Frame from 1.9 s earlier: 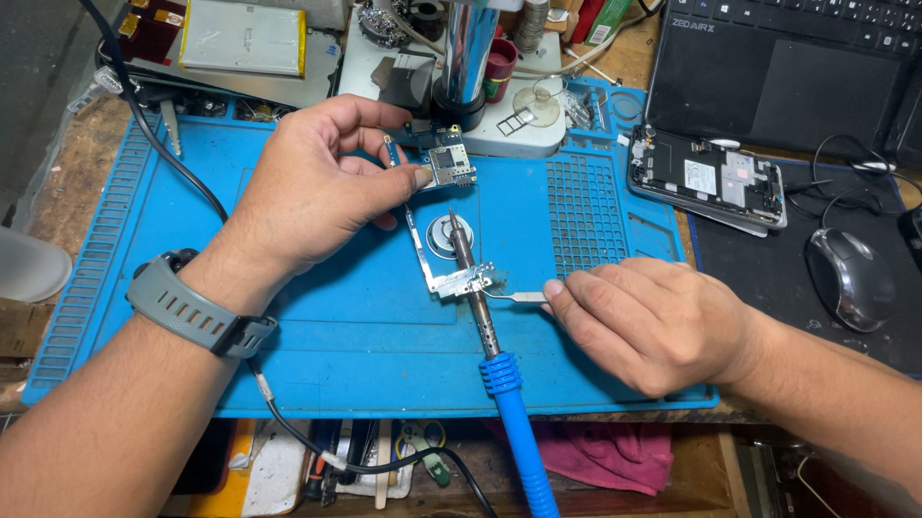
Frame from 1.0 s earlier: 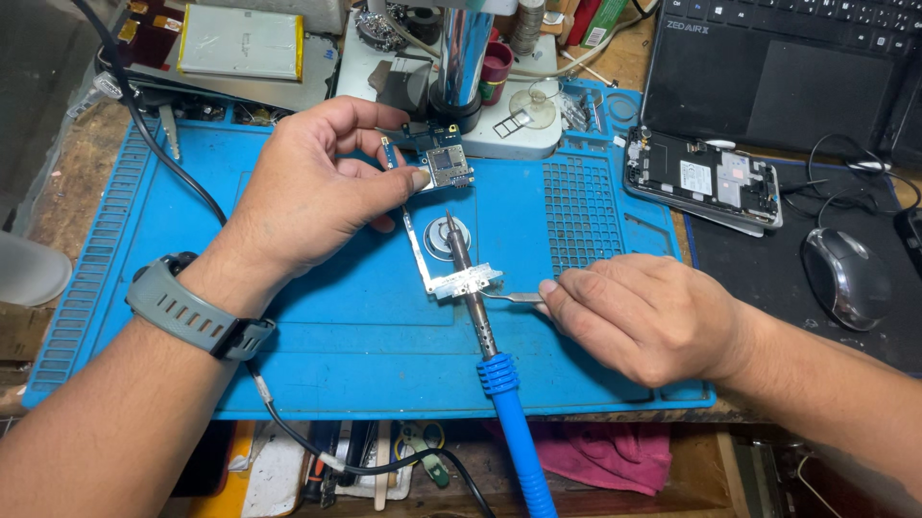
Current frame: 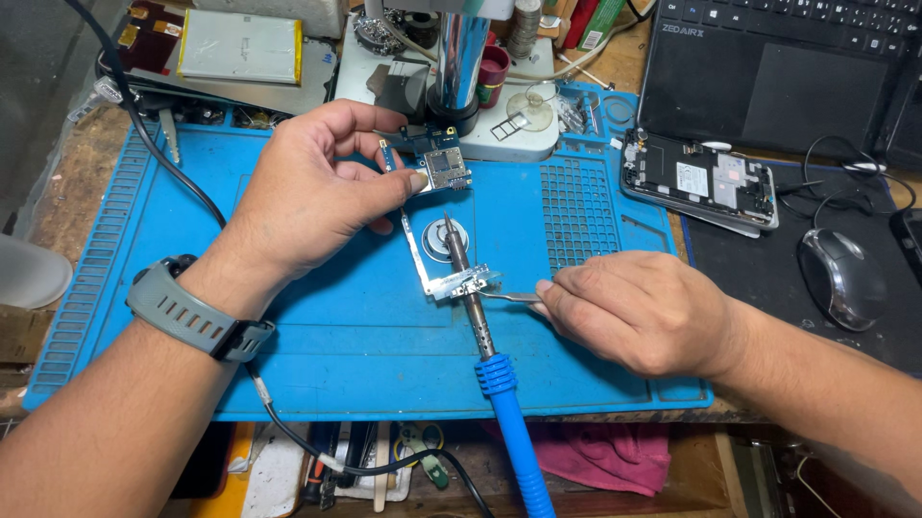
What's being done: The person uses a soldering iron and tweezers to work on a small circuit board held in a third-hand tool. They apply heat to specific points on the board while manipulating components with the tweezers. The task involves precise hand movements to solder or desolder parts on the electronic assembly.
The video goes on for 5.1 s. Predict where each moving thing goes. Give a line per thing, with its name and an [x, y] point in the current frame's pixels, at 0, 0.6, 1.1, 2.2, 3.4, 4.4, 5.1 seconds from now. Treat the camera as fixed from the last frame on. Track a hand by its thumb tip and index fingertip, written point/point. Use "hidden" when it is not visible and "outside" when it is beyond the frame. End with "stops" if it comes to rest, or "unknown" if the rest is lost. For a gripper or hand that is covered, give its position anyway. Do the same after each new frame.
curved metal tweezers: [536, 298] [538, 300] [540, 299] [543, 279] stops
right hand: [541, 302]/[548, 290] [554, 299]/[554, 284] [559, 300]/[556, 281] [562, 289]/[551, 264] [561, 288]/[544, 266] [557, 285]/[553, 258] [558, 286]/[555, 258]

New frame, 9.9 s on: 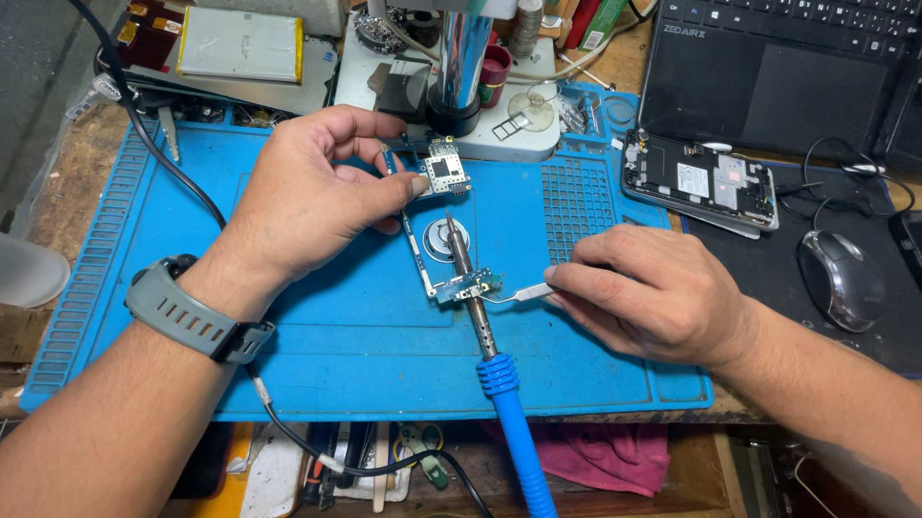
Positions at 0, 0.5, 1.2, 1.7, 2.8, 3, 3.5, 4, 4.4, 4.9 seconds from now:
curved metal tweezers: [545, 289] [541, 292] [544, 299] [543, 301] [543, 302] [544, 302] [550, 313] [547, 319] stops
right hand: [550, 297]/[554, 274] [550, 298]/[553, 275] [555, 301]/[561, 281] [554, 305]/[564, 284] [550, 306]/[558, 287] [550, 307]/[561, 286] [558, 318]/[571, 293] [554, 327]/[566, 297] [554, 328]/[569, 300] [554, 334]/[564, 308]

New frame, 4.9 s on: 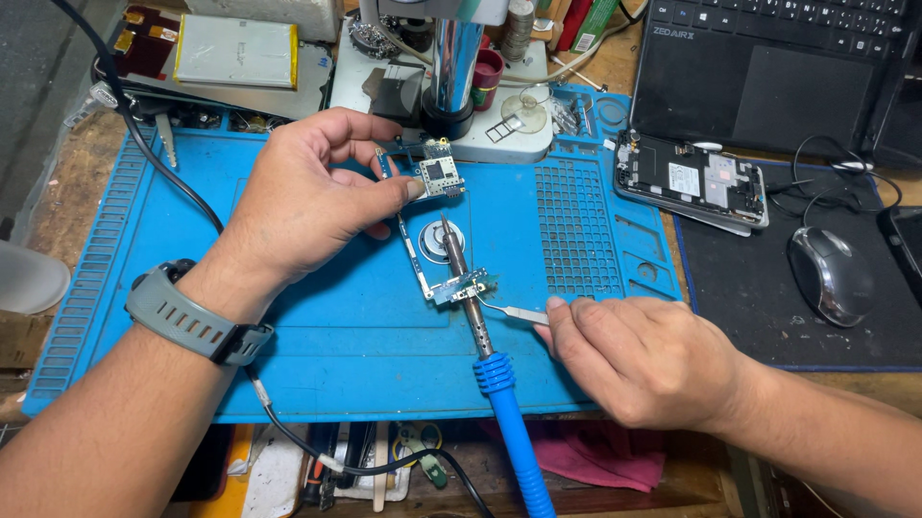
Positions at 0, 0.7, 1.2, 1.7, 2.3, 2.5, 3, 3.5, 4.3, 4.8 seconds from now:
small phone circuit board: [434, 173] [434, 173] [432, 173] [434, 171] [436, 169] [436, 167] [438, 168] [497, 200] [543, 203] [516, 185]
curved metal tweezers: [539, 318] [536, 322] [536, 323] [536, 323] [533, 326] [533, 326] [534, 327] [616, 365] [689, 269] [673, 274]
left hand: [413, 188]/[406, 137] [413, 186]/[402, 135] [410, 185]/[401, 133] [411, 187]/[402, 135] [413, 179]/[404, 124] [412, 178]/[404, 122] [414, 179]/[407, 123] [475, 207]/[468, 159] [520, 213]/[513, 163] [489, 195]/[486, 144]
right hand: [549, 329]/[558, 303] [543, 340]/[555, 318] [540, 347]/[559, 336] [541, 348]/[561, 338] [538, 341]/[550, 315] [539, 343]/[550, 317] [539, 343]/[550, 316] [628, 382]/[642, 352] [695, 282]/[705, 252] [684, 297]/[695, 266]

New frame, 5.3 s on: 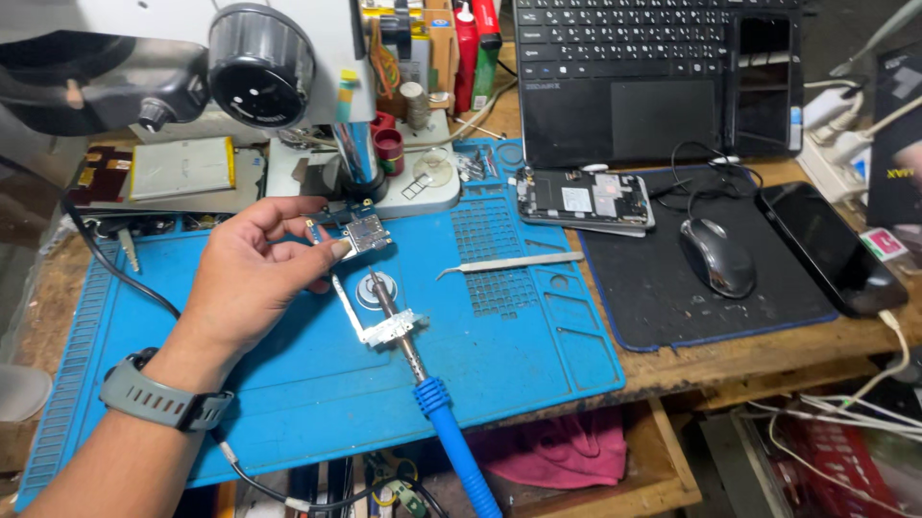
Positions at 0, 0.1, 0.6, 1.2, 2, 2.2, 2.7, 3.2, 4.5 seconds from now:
black smartphone: [828, 246] [828, 246] [828, 246] [817, 236] [810, 199] [812, 197] [834, 168] outside [790, 243]
white charging cable: [867, 386] [867, 386] [867, 386] [867, 386] [894, 375] [894, 378] [874, 377] [888, 368] [829, 383]
right hand: [787, 227]/[829, 162] [797, 221]/[852, 153] [814, 249]/[883, 161] [793, 277]/[850, 235] [803, 265]/[859, 170] [807, 261]/[857, 164] [819, 232]/[901, 148] [813, 201]/[921, 125] [834, 325]/[889, 309]

